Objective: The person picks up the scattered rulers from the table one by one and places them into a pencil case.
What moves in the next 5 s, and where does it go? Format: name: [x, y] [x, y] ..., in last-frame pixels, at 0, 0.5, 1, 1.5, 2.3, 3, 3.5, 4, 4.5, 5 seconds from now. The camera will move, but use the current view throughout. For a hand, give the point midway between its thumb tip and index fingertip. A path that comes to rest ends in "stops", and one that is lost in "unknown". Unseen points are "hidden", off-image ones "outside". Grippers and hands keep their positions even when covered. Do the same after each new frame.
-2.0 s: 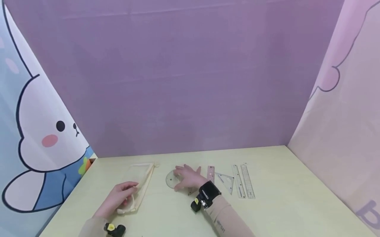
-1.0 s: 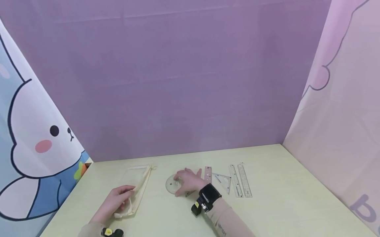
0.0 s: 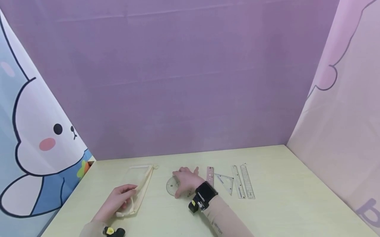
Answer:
right hand: [173, 186] [172, 187] [173, 184] [175, 186] [177, 185] [175, 191] [174, 190] [174, 193] [168, 189] [169, 194]

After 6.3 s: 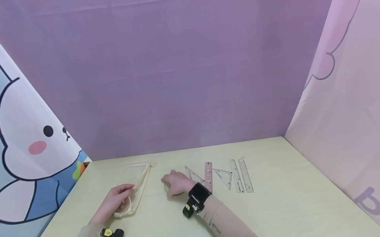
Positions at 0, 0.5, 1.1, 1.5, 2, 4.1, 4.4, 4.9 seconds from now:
right hand: [164, 190] [165, 189] [162, 192] [162, 191] [173, 192] [172, 191] [170, 188] [173, 187]

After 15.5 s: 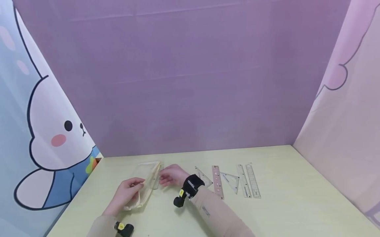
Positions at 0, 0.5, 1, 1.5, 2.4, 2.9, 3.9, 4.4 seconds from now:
clear semicircular protractor: [156, 179] [151, 179] [149, 179] [148, 179] [145, 178] [145, 179] [143, 182] [143, 182]
right hand: [157, 175] [152, 176] [151, 178] [162, 168] [195, 172] [197, 178] [194, 181] [193, 182]

